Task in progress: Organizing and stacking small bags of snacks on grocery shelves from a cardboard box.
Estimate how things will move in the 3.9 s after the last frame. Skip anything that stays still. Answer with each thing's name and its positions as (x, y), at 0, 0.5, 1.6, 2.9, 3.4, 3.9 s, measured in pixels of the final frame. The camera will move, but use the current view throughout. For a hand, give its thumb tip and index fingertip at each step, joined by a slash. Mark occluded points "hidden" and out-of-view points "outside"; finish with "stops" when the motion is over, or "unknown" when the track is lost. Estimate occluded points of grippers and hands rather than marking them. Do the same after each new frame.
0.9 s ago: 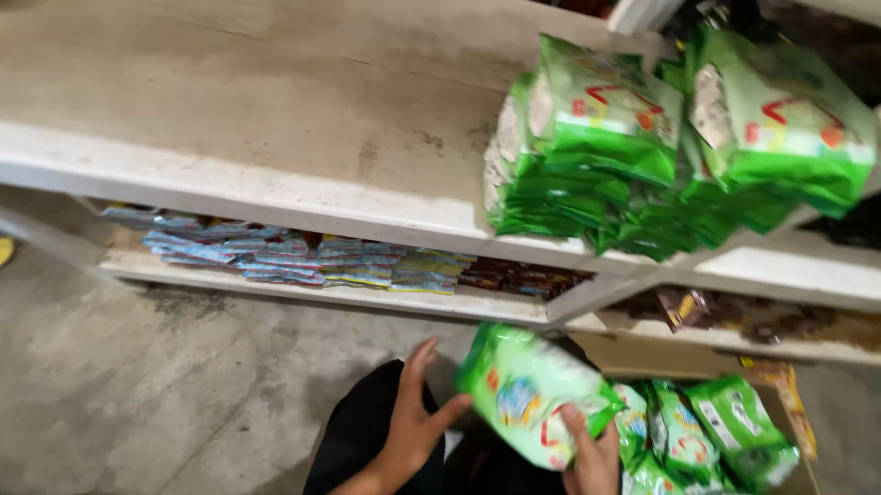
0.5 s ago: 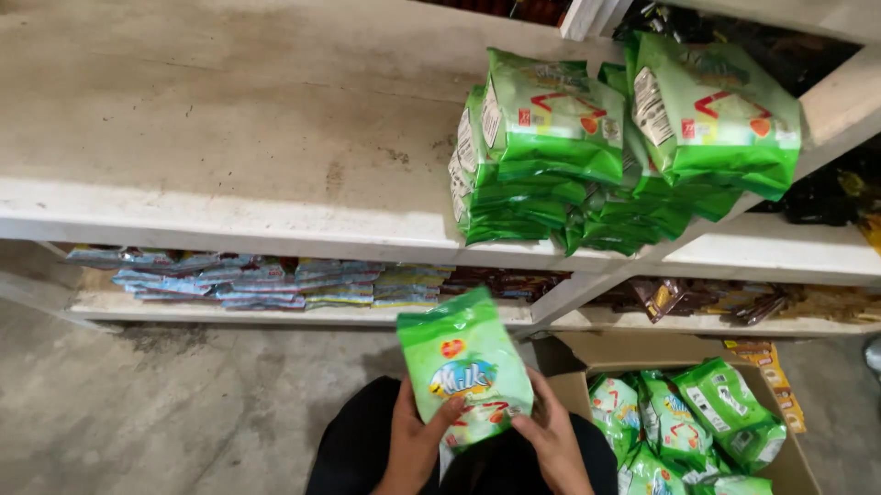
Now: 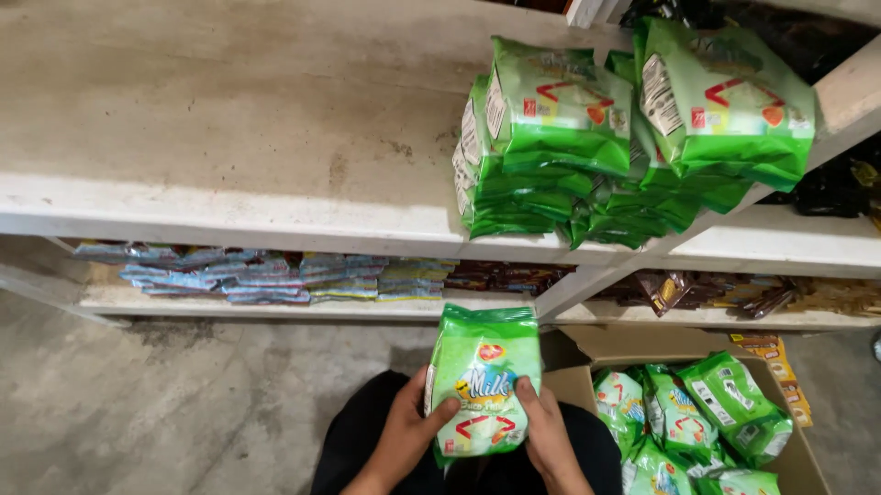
green milk snack bag: (483, 384) (449, 379) (538, 100) (559, 79) (556, 79) (506, 88)
left hand: (458, 406)/(455, 370) (443, 459)/(409, 366) (533, 171)/(480, 100) (555, 120)/(523, 35) (554, 111)/(527, 38) (480, 364)/(479, 339)
right hand: (525, 383)/(502, 385) (483, 409)/(496, 356) (624, 197)/(672, 111) (635, 160)/(664, 92) (641, 174)/(685, 101) (712, 398)/(720, 384)

